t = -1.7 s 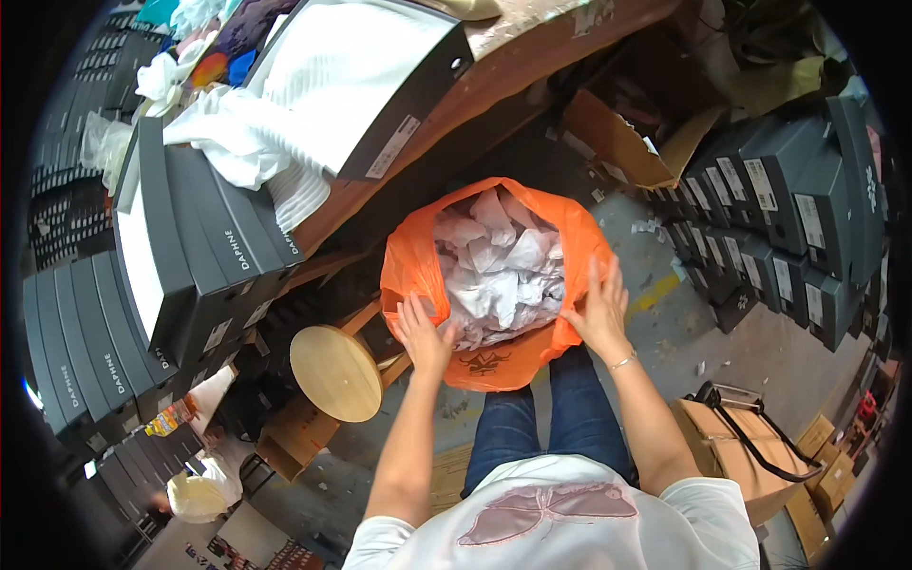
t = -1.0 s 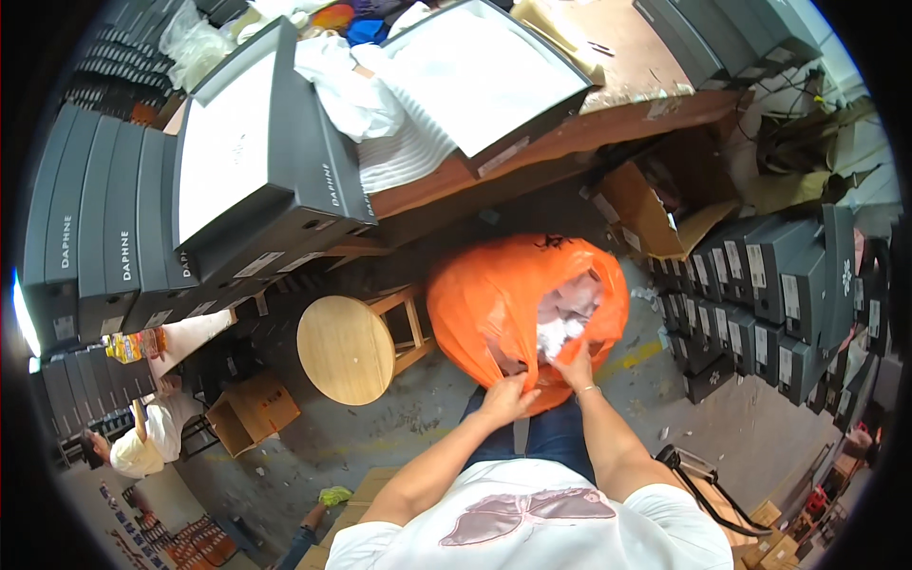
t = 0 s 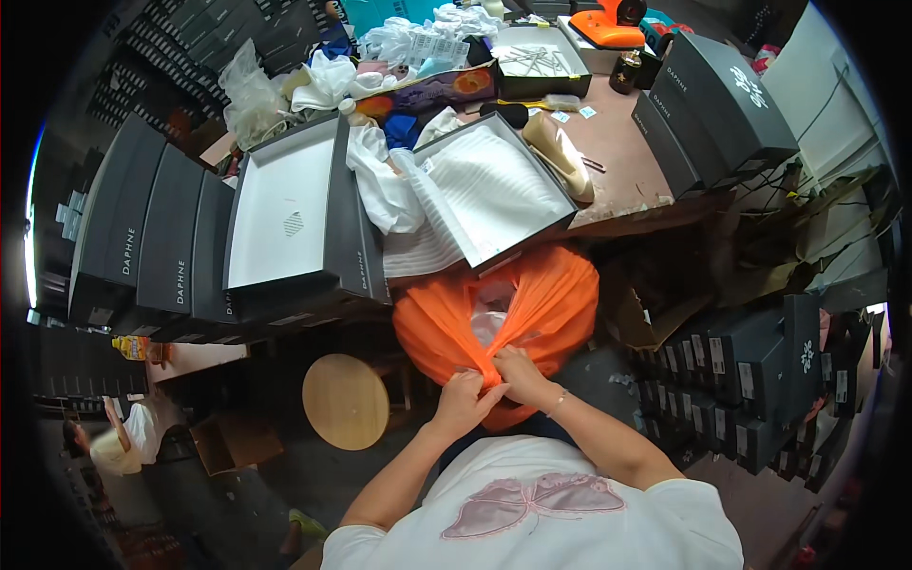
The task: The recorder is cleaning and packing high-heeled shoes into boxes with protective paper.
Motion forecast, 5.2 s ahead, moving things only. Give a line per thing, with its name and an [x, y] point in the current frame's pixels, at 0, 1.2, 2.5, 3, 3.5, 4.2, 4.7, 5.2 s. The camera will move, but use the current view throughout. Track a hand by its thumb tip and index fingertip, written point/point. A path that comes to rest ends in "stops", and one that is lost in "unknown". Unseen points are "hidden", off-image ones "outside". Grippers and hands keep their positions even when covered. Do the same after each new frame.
orange plastic bag of crumpled paper: [494, 325] [545, 279] hidden hidden hidden hidden hidden hidden
beige satin high-heeled shoe: [560, 154] [560, 154] [549, 142] [561, 151] [572, 95] [522, 68] [462, 173] [460, 141]
open dark gray shoebox: [487, 192] [487, 192] [487, 192] [477, 206] [483, 201] [473, 175] stops
white ribbed foam sheet: [482, 192] [482, 192] [482, 192] [468, 211] [473, 211] [546, 179] [564, 150] [564, 150]
left hand: [506, 389]/[481, 391] [462, 313]/[466, 293] [772, 260]/[767, 242] [491, 216]/[470, 232] [477, 213]/[461, 216] [578, 155]/[579, 144] [517, 225]/[524, 233] [467, 195]/[451, 193]
right hand: [490, 374]/[493, 367] [468, 277]/[470, 270] [566, 188]/[565, 156] [578, 164]/[582, 164] [612, 123]/[616, 120] [584, 112]/[590, 109] [488, 196]/[478, 187] [487, 135]/[473, 118]

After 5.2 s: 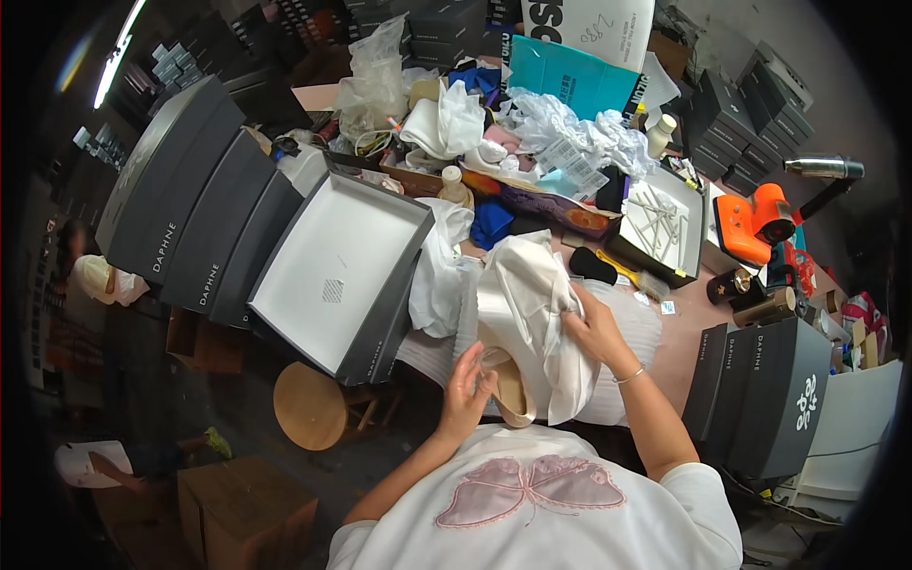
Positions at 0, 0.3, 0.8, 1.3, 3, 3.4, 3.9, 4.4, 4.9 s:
beige satin high-heeled shoe: [506, 382] [542, 357] stops
beige satin high-heeled shoe: [524, 306] [518, 264] [622, 349] [664, 297] [530, 325] [493, 330] [496, 366] [503, 383] [513, 389]
thin white shoe wrapping bag: [539, 325] [538, 301] [541, 365] [560, 317] [570, 306] stops
small wad of white stuffing paper: hidden hidden hidden hidden hidden [490, 295] [509, 351] [511, 355] [513, 358]
left hand: [497, 373]/[489, 349] [522, 353]/[540, 337] [491, 394]/[498, 329] [534, 362]/[546, 348] [504, 285]/[533, 283] [460, 297]/[488, 295] [461, 346]/[490, 339] [467, 360]/[501, 352] [486, 364]/[513, 357]
right hand: [559, 313]/[560, 283] [565, 352]/[566, 345] [631, 375]/[620, 310] [715, 351]/[708, 334] [532, 306]/[530, 297] [526, 329]/[527, 322] [515, 370]/[522, 367] [504, 354]/[508, 349] [521, 373]/[519, 361]

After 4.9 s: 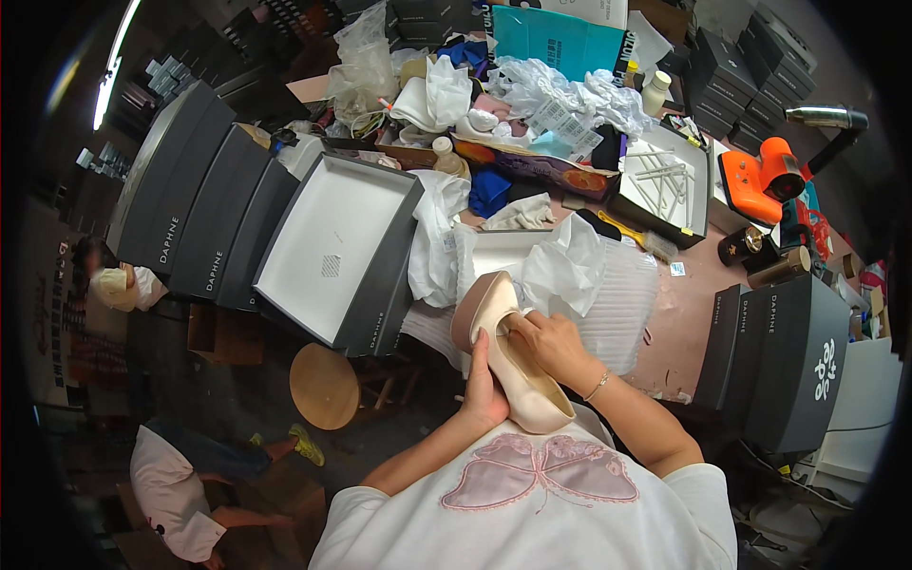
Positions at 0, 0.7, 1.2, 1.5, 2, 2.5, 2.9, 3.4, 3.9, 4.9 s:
beige satin high-heeled shoe: [524, 337] [524, 337] [524, 337] [524, 337] [524, 337] [524, 337] [524, 337] [524, 337] [524, 337] [511, 299]
beige satin high-heeled shoe: [510, 353] [513, 331] [476, 327] [488, 340] [473, 307] [549, 389] [558, 383] [495, 362] [483, 343] [456, 344]
small wad of white stuffing paper: [510, 322] [516, 307] [520, 297] hidden hidden hidden hidden hidden hidden hidden
left hand: [479, 329]/[510, 322] [498, 310]/[514, 306] [434, 303]/[471, 295] [455, 322]/[483, 313] [460, 338]/[477, 301] [498, 417]/[484, 381] [517, 426]/[502, 386] [404, 388]/[421, 296] [420, 283]/[455, 281] [412, 315]/[462, 312]
right hand: [519, 338]/[516, 325] [530, 323]/[534, 316] [545, 308]/[544, 298] [488, 329]/[492, 323] [513, 273]/[491, 262] [536, 431]/[495, 348] [551, 451]/[499, 406] [511, 329]/[482, 325] [503, 393]/[484, 340] [535, 325]/[541, 285]

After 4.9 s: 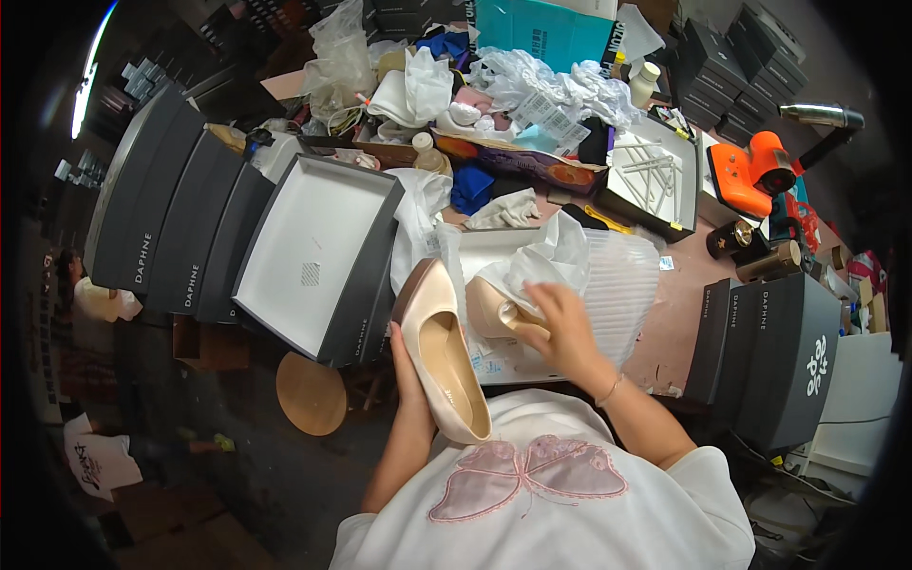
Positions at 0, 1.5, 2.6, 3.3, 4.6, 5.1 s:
beige satin high-heeled shoe: [499, 311] [522, 328] stops
beige satin high-heeled shoe: [442, 352] [469, 363] [464, 356] [480, 336] [529, 372] [616, 360]
small wad of white stuffing paper: hidden hidden hidden [493, 342] [518, 350] hidden
left hand: [395, 325]/[446, 318] [461, 361]/[471, 345] [464, 379]/[431, 345] [485, 365]/[441, 324] [535, 403]/[489, 363] [594, 394]/[584, 339]
right hand: [523, 330]/[528, 289] [528, 306]/[538, 308] [514, 260]/[509, 257] [494, 356]/[492, 332] [513, 365]/[508, 277] [620, 323]/[630, 264]

